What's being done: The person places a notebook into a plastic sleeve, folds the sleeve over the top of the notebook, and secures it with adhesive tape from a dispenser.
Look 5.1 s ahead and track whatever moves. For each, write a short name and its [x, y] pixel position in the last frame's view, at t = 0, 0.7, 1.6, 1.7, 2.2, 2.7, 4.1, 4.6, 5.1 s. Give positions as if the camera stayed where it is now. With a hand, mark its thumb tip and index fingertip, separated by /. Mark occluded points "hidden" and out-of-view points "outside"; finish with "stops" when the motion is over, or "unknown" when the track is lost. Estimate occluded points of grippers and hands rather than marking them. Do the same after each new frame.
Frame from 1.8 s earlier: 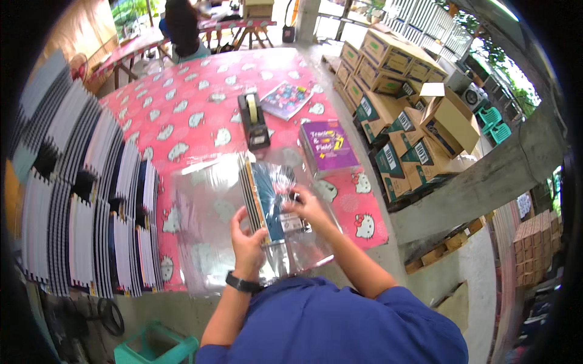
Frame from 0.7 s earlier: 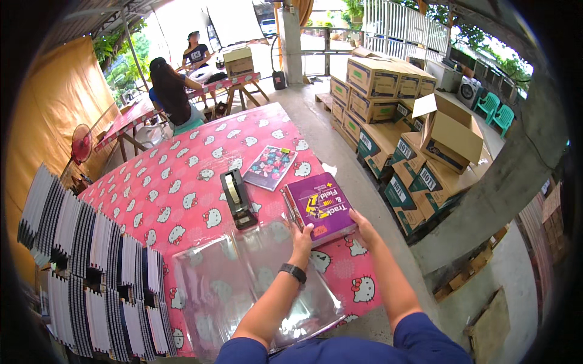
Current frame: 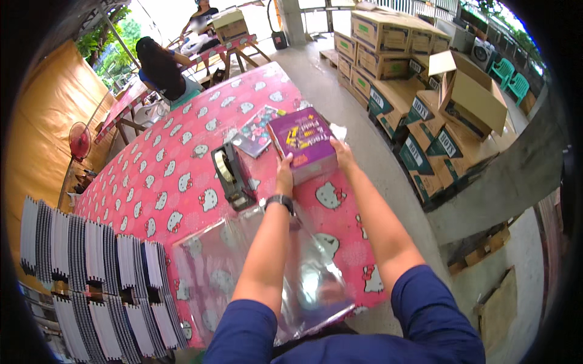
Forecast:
plastic-wrapped notebook bundle with purple cover: [307, 170] [282, 180] stops
stack of spiral notebooks with blue-black cover: hidden hidden outside outside [224, 323] [244, 304] [243, 271] [246, 268] [223, 279]
clear plastic sleeve: [260, 278] [260, 278] [260, 278] [260, 278] [260, 278] [260, 278] [266, 259] [263, 264] [260, 267]
left hand: [281, 154]/[283, 153] [236, 317]/[217, 300] outside/[96, 362] outside [220, 348]/[197, 312] [243, 317]/[230, 301] [220, 265]/[231, 266] [221, 265]/[227, 262] [249, 282]/[248, 284]
right hand: [328, 134]/[325, 138] [306, 281]/[302, 263] outside outside [256, 338]/[245, 293] [263, 316]/[266, 277] [300, 229]/[303, 226] [311, 281]/[315, 280] [257, 294]/[263, 295]

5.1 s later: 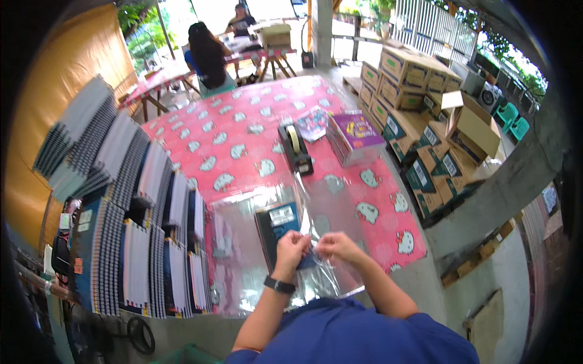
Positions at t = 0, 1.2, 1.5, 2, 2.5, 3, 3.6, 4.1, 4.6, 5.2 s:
clear plastic sleeve: [296, 241] [285, 242] [287, 244] [279, 245] [272, 245] [279, 243] [280, 245] [281, 242] [275, 243] [279, 239]
left hand: [309, 235]/[306, 239] [302, 250]/[256, 235] [299, 252]/[257, 237] [285, 262]/[259, 241] [272, 247]/[260, 243] [281, 246]/[260, 238] [285, 247]/[258, 238] [284, 243]/[260, 236] [274, 247]/[257, 238] [280, 242]/[267, 234]
right hand: [318, 245]/[320, 248] [307, 295]/[302, 290] [321, 234]/[320, 226] [323, 245]/[325, 234] [297, 245]/[308, 227] [310, 231]/[310, 227] [310, 234]/[318, 225] [303, 245]/[309, 228] [291, 247]/[310, 222] [298, 247]/[313, 223]

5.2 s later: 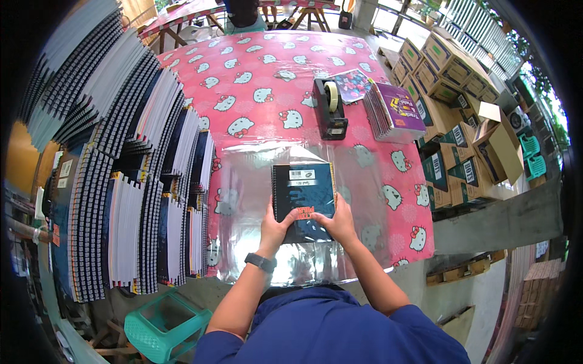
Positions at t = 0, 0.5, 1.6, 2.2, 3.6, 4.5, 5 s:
clear plastic sleeve: [301, 211] [299, 210] [289, 213] [293, 204] [301, 206] [295, 208] [301, 207]
left hand: [294, 209]/[279, 194] [283, 208]/[269, 199] [310, 231]/[305, 215] [287, 159]/[275, 150] [300, 219]/[302, 195] [289, 219]/[291, 193] [299, 216]/[302, 191]
right hand: [311, 216]/[332, 193] [299, 217]/[312, 190] [283, 202]/[296, 203] [293, 199]/[293, 207] [294, 225]/[298, 179] [321, 133]/[330, 123] [328, 111]/[333, 117]

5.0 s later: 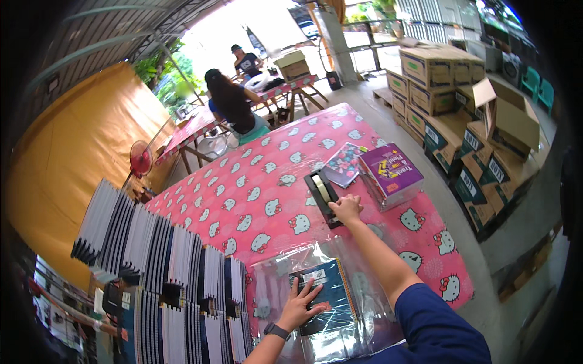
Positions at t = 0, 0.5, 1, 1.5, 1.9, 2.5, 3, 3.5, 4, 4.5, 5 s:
stack of spiral notebooks with blue-black cover: [323, 297] [324, 296] [326, 296] [327, 294] [322, 297] [309, 309] [290, 322] [290, 327] [297, 319] [289, 328] [293, 319]
clear plastic sleeve: [323, 300] [325, 300] [324, 303] [330, 300] [322, 296] [310, 308] [292, 318] [292, 324] [299, 316] [292, 326] [295, 317]
left hand: [324, 308]/[321, 286] [329, 307]/[326, 285] [333, 307]/[325, 281] [304, 297]/[286, 287] [302, 306]/[287, 287] [308, 322]/[280, 300] [284, 336]/[276, 335] [289, 348]/[285, 346] [287, 344]/[277, 316] [289, 343]/[278, 343] [294, 351]/[280, 316]
right hand: [329, 204]/[336, 206] [347, 220]/[351, 222] [316, 279]/[323, 283] [358, 298]/[365, 291] [349, 296]/[343, 267] [328, 317]/[331, 283] [315, 292]/[319, 280] [346, 281]/[345, 280] [324, 341]/[304, 324] [333, 341]/[295, 322] [342, 341]/[297, 327]

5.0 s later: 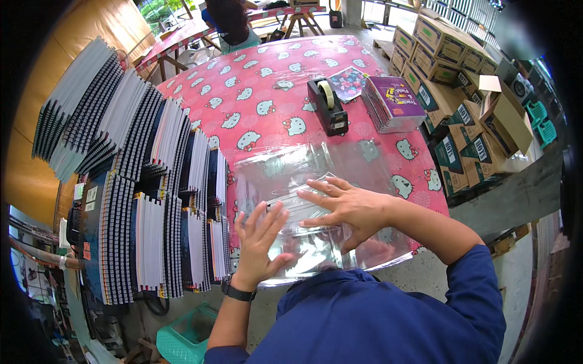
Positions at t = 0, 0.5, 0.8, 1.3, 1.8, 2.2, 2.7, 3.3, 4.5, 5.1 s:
stack of spiral notebooks with blue-black cover: [301, 214] [312, 208] [316, 208] [313, 210] [310, 214] [312, 214] [312, 210] [309, 216] [311, 211] [307, 213]
clear plastic sleeve: [301, 214] [312, 206] [315, 201] [312, 205] [310, 210] [312, 210] [312, 204] [309, 214] [311, 209] [306, 210]
left hand: [299, 256]/[283, 211] [308, 267]/[310, 221] [309, 266]/[314, 223] [308, 261]/[312, 222] [304, 260]/[318, 218] [306, 223]/[307, 216] [300, 201]/[298, 188] [294, 220]/[295, 212] [349, 243]/[330, 204] [341, 246]/[329, 202]
right hand: [347, 248]/[303, 226] [321, 169]/[317, 176] [343, 111]/[349, 112] [348, 138]/[354, 137] [315, 211]/[337, 190] [317, 218]/[316, 199] [334, 214]/[319, 171] [323, 220]/[324, 213] [336, 109]/[345, 114] [298, 137]/[301, 144]

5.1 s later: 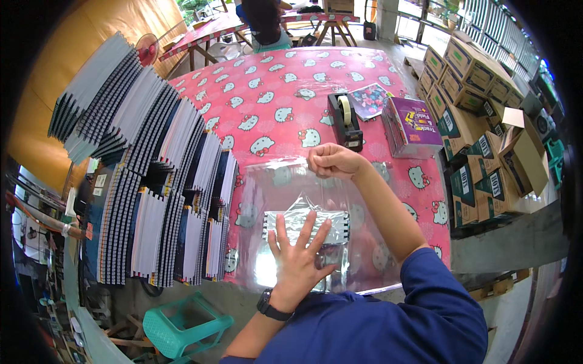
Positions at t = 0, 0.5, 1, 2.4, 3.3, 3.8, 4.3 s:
stack of spiral notebooks with blue-black cover: [306, 229] [314, 223] [335, 207] [303, 232] [295, 229] stops
clear plastic sleeve: [306, 226] [314, 223] [339, 199] [303, 232] [295, 227] stops
left hand: [334, 267]/[330, 223] [329, 256]/[328, 206] [262, 249]/[283, 199] [299, 256]/[296, 248] [283, 201]/[284, 175] [249, 245]/[259, 217] [291, 285]/[304, 239]
right hand: [311, 152]/[314, 159] [318, 205]/[324, 199] [372, 223]/[356, 201] [333, 265]/[333, 239] [324, 267]/[305, 245] [323, 268]/[298, 241] [327, 269]/[299, 242]

